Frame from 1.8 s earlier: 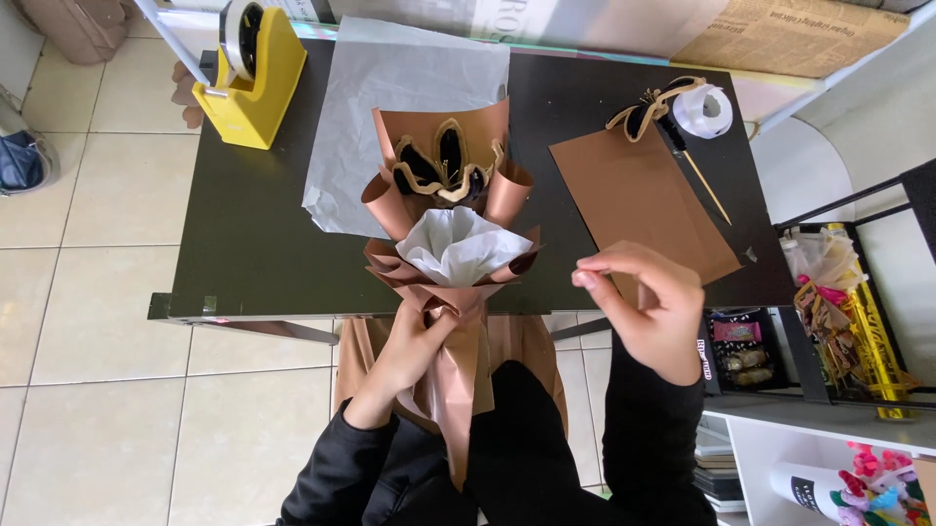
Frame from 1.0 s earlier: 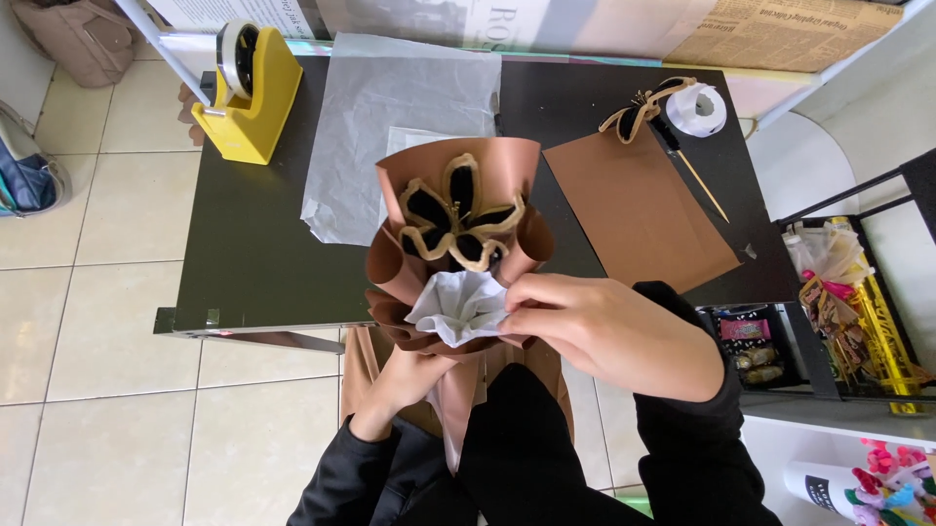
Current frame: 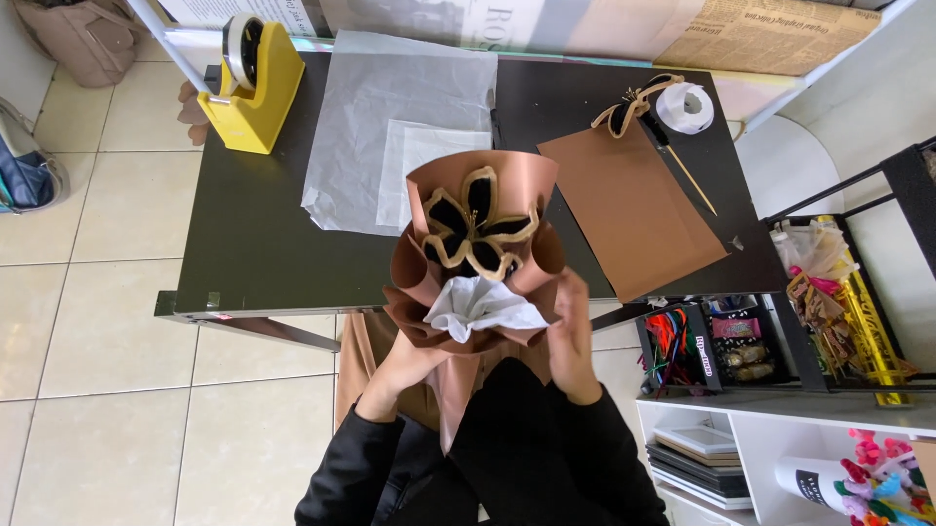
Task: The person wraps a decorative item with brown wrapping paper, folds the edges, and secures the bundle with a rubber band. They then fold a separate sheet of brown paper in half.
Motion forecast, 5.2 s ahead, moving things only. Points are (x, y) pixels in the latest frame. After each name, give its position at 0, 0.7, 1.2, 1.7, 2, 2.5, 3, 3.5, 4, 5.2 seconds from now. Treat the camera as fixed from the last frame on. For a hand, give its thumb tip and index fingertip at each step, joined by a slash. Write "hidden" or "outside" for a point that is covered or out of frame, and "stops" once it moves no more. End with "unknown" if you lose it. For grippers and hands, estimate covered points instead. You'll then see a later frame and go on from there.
flower bouquet wrapped in brown paper: (475, 285) (445, 309) (362, 346) (395, 309) (416, 302) (454, 297) (488, 293) (439, 298) (483, 295) (435, 292)
left hand: (473, 342)/(468, 305) (434, 344)/(437, 322) (400, 366)/(399, 344) (438, 348)/(431, 320) (441, 352)/(432, 321) (455, 345)/(448, 316) (463, 343)/(447, 289) (447, 349)/(438, 310) (406, 314)/(397, 288) (443, 344)/(435, 310)
right hand: (565, 316)/(556, 269) (569, 270)/(551, 271) (546, 281)/(533, 265) (526, 293)/(518, 289) (535, 305)/(527, 296) (480, 315)/(471, 267) (317, 358)/(366, 337) (448, 289)/(443, 257) (377, 312)/(388, 302) (585, 315)/(571, 316)

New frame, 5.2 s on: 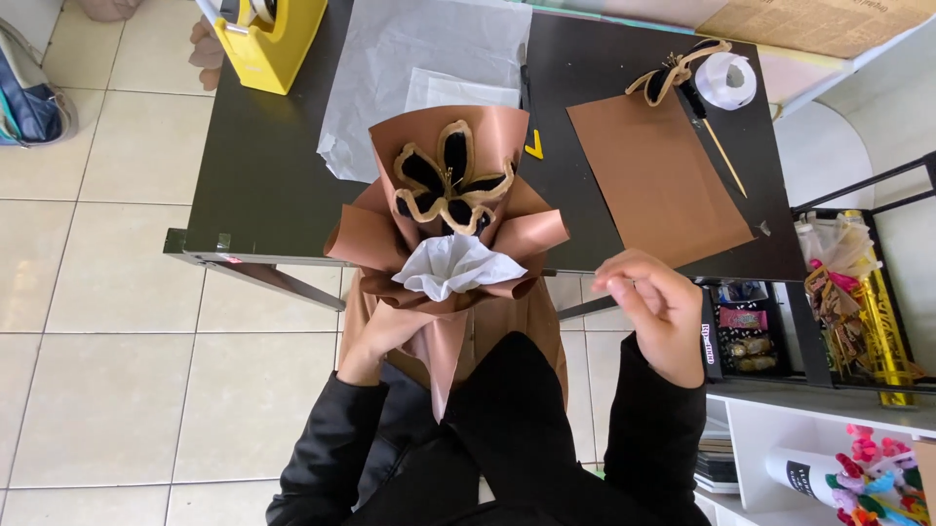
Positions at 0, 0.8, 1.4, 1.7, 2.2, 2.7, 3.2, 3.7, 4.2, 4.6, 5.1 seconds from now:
flower bouquet wrapped in brown paper: (450, 251) (468, 223) (476, 221) (480, 230) (479, 230) (480, 233) (476, 233) stops
left hand: (454, 305)/(449, 271) (469, 284)/(477, 264) (471, 279)/(479, 268) (483, 284)/(483, 256) (488, 279)/(475, 248) (492, 280)/(476, 250) (486, 291)/(486, 261) (479, 288)/(468, 255) (479, 288)/(469, 257) (472, 286)/(457, 257) (483, 286)/(468, 254)
right hand: (610, 282)/(594, 283) (494, 306)/(491, 263) (545, 284)/(535, 249) (507, 276)/(486, 262) (491, 273)/(478, 268) (500, 283)/(509, 300) (511, 272)/(488, 263) (492, 285)/(492, 289) (491, 302)/(489, 308) (488, 302)/(485, 304) (483, 289)/(477, 304)

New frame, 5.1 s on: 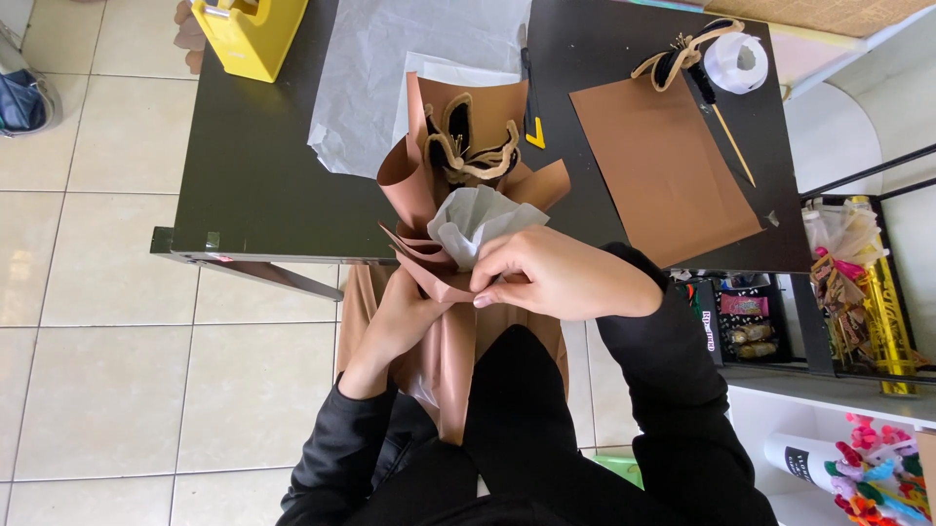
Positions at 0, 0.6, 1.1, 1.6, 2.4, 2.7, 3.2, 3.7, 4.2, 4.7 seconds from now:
flower bouquet wrapped in brown paper: (465, 234) (454, 233) (443, 219) (462, 233) (449, 231) (393, 217) (387, 116) (362, 110) stops
brown paper sheet: (664, 171) (664, 171) (664, 171) (664, 171) (664, 171) (664, 171) (664, 171) (664, 171) (661, 171) (638, 188)
left hand: (480, 287)/(464, 251) (471, 288)/(463, 256) (470, 281)/(463, 246) (449, 304)/(462, 277) (463, 298)/(469, 299) (437, 274)/(431, 254) (436, 133)/(419, 132) (372, 119)/(337, 120) (489, 314)/(516, 323) (548, 348)/(596, 309)
right hand: (480, 292)/(474, 308) (477, 264)/(462, 269) (519, 258)/(514, 232) (476, 310)/(493, 247) (484, 296)/(486, 265) (514, 298)/(502, 279) (701, 200)/(755, 205) (722, 210)/(764, 222) (733, 231)/(765, 240) (720, 269)/(719, 261)

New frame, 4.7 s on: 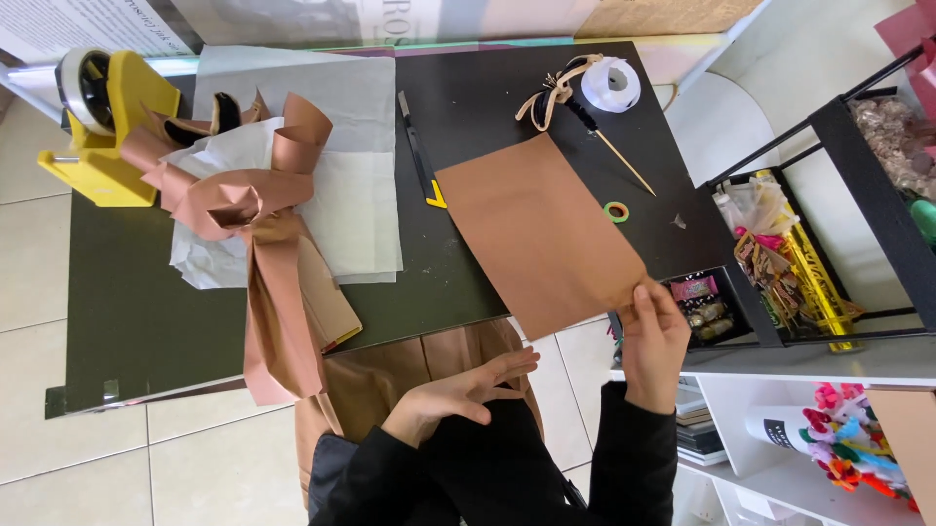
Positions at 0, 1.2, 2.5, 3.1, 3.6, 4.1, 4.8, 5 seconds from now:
brown paper sheet: (540, 234) (508, 314) (510, 191) (511, 193) (468, 186) (509, 290) (510, 280) (510, 294)
left hand: (487, 417)/(534, 355) (490, 399)/(478, 363) (478, 306)/(485, 270) (450, 303)/(440, 282) (415, 318)/(398, 304) (455, 309)/(449, 271) (481, 284)/(487, 270) (483, 296)/(489, 289)
right hand: (640, 287)/(638, 280) (566, 364)/(578, 345) (515, 305)/(541, 271) (517, 309)/(589, 277) (579, 253)/(610, 206) (551, 250)/(563, 224) (528, 276)/(540, 285) (524, 289)/(535, 300)

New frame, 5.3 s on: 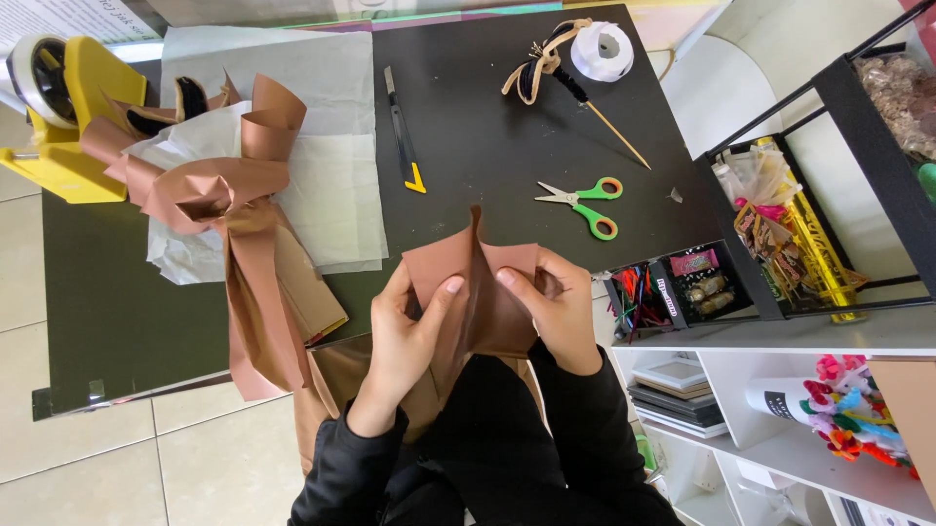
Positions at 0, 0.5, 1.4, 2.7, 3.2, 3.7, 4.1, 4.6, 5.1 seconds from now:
brown paper sheet: (475, 292) (484, 285) (474, 298) (482, 296) (477, 302) (464, 305) (470, 303) (463, 300) (470, 319)
left hand: (461, 281)/(453, 275) (459, 286)/(456, 291) (468, 297)/(466, 296) (475, 278)/(463, 274) (465, 293)/(453, 307) (447, 300)/(431, 314) (435, 281)/(422, 286) (435, 309)/(434, 310) (468, 313)/(460, 312)
right hand: (494, 271)/(505, 278) (510, 255)/(513, 262) (488, 296)/(488, 296) (506, 288)/(505, 271) (483, 297)/(485, 294) (482, 296)/(487, 282) (505, 278)/(514, 272) (482, 295)/(488, 296) (476, 305)/(474, 295)

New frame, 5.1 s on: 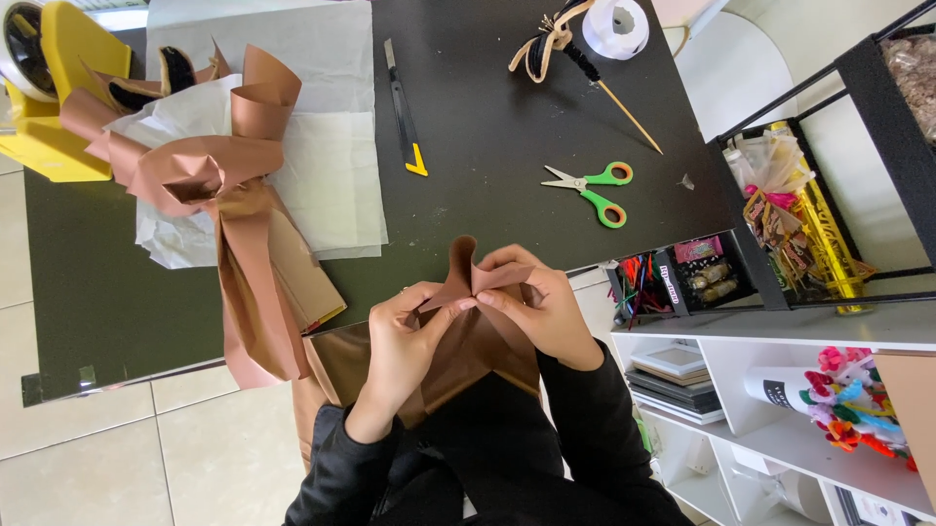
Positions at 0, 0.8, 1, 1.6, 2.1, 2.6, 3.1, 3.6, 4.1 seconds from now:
brown paper sheet: (472, 310) (470, 310) (471, 309) (477, 304) (477, 309) (479, 318) (475, 342) (497, 371) (477, 362)
left hand: (471, 303)/(463, 302) (467, 292)/(461, 291) (468, 292)/(462, 290) (473, 295)/(467, 287) (481, 305)/(473, 298) (478, 312)/(471, 280) (477, 335)/(475, 297) (475, 360)/(500, 314) (495, 356)/(489, 318)
right hand: (479, 295)/(477, 285) (477, 293)/(480, 288) (486, 296)/(491, 289) (481, 302)/(491, 291) (491, 302)/(515, 310) (491, 302)/(494, 288) (503, 345)/(511, 307) (531, 338)/(502, 332) (501, 326)/(483, 318)

